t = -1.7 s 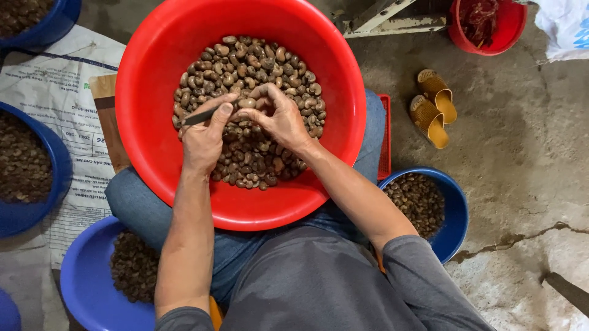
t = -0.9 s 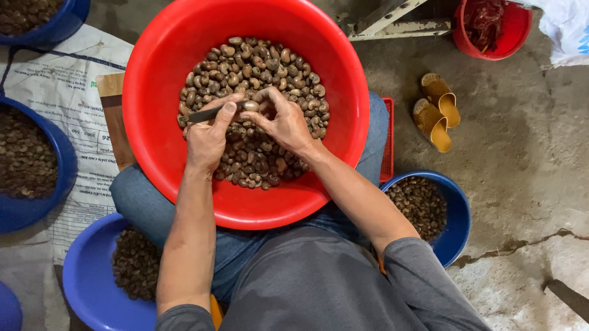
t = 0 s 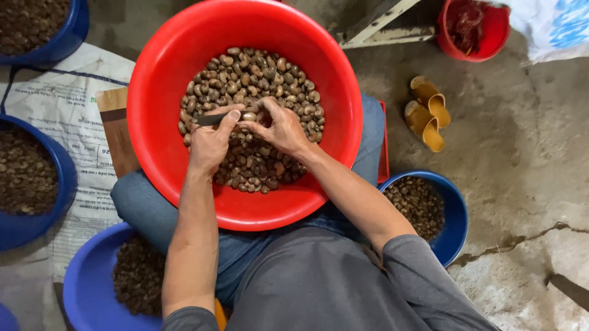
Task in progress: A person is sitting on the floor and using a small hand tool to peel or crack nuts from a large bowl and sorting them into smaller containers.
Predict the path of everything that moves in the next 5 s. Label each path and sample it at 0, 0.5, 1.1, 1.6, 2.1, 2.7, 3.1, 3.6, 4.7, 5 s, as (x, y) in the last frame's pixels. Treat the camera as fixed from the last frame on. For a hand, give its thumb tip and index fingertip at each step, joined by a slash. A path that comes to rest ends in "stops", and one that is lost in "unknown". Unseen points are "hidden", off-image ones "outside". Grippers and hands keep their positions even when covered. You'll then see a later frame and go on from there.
small dark peeling knife: (219, 119) (225, 119) (222, 120) (222, 120) (222, 121) (226, 122) (216, 120) (217, 122) (224, 126) (229, 131)
right hand: (246, 123)/(255, 108) (247, 121)/(255, 108) (246, 125)/(254, 114) (247, 125)/(255, 115) (246, 126)/(254, 117) (249, 123)/(255, 114) (247, 128)/(255, 115) (246, 126)/(254, 114) (412, 129)/(411, 127) (416, 196)/(423, 202)

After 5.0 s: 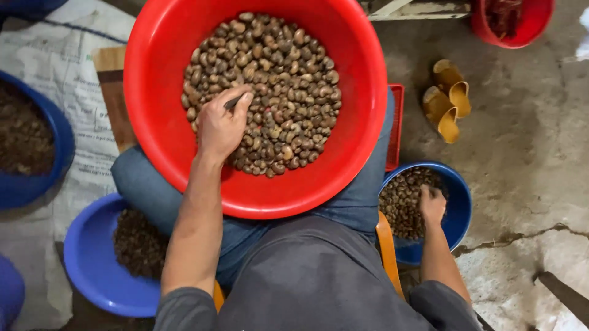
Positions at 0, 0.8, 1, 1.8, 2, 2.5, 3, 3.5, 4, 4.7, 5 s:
small dark peeling knife: (234, 102) (232, 102) (233, 101) (222, 99) (217, 98) (212, 98) (210, 99) (206, 94) stops
left hand: (246, 95)/(250, 90) (242, 95)/(244, 88) (244, 95)/(242, 87) (245, 85)/(250, 79) (239, 87)/(245, 81) (237, 87)/(245, 82) (235, 85)/(244, 81) (229, 84)/(236, 77) stops
right hand: (424, 180)/(431, 186) (274, 74)/(272, 62) (275, 76)/(274, 71) (252, 87)/(254, 77) (252, 85)/(255, 69) (253, 87)/(255, 71) (254, 88)/(253, 71) (253, 90)/(252, 74) (250, 94)/(252, 80) (252, 91)/(254, 79) (254, 88)/(255, 77)

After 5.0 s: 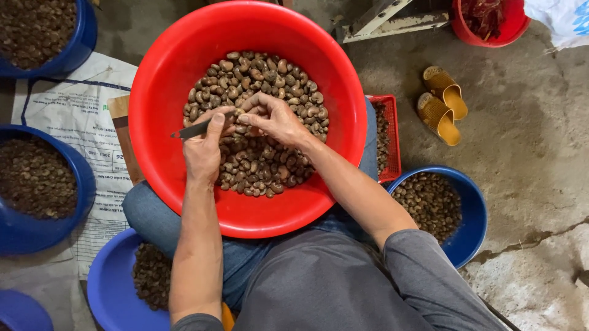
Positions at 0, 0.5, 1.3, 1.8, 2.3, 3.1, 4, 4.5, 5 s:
small dark peeling knife: (200, 129) (208, 128) (200, 128) (200, 128) (201, 129) (202, 129) (203, 129) (217, 132) (225, 133)
left hand: (219, 114)/(226, 110) (226, 117)/(232, 112) (219, 116)/(226, 111) (220, 115)/(228, 111) (221, 116)/(229, 112) (221, 116)/(229, 112) (222, 117)/(230, 114) (228, 121)/(233, 118) (230, 125)/(237, 123)
right hand: (243, 118)/(244, 108) (244, 117)/(242, 108) (242, 122)/(242, 109) (242, 121)/(241, 110) (243, 120)/(242, 110) (244, 118)/(243, 110) (244, 121)/(244, 113) (385, 101)/(396, 92) (430, 199)/(434, 203)

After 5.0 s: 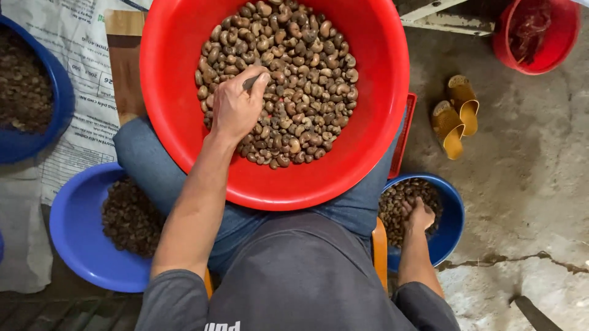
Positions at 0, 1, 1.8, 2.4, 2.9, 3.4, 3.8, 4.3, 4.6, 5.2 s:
small dark peeling knife: (252, 82) (252, 79) (243, 80) (243, 81) (238, 76) stops
left hand: (261, 74)/(268, 73) (263, 71)/(264, 64) (267, 65)/(272, 59) (271, 72)/(273, 66) stops
right hand: (421, 195)/(422, 200) (310, 83)/(310, 69) (278, 70)/(277, 46) (272, 73)/(270, 52) (270, 77)/(271, 56) (272, 77)/(272, 58) (271, 77)/(272, 56) (274, 76)/(274, 54) stops

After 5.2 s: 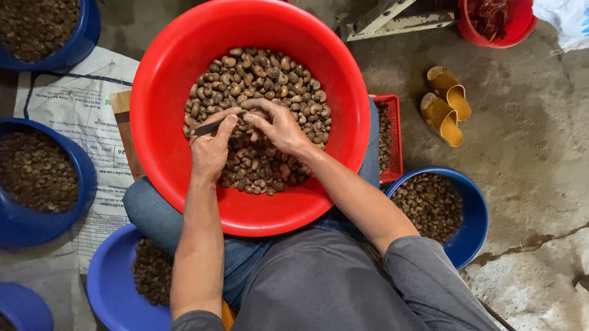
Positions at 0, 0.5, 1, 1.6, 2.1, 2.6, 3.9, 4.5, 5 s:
small dark peeling knife: (212, 127) (209, 127) (209, 128) (206, 127) (209, 128) (208, 128) (216, 128) (224, 126) (222, 126)
right hand: (250, 117)/(244, 104) (251, 112)/(244, 101) (251, 111)/(245, 99) (250, 113)/(243, 100) (250, 114)/(243, 102) (250, 113)/(243, 102) (353, 96)/(355, 80) (427, 190)/(436, 192) (340, 107)/(340, 91)

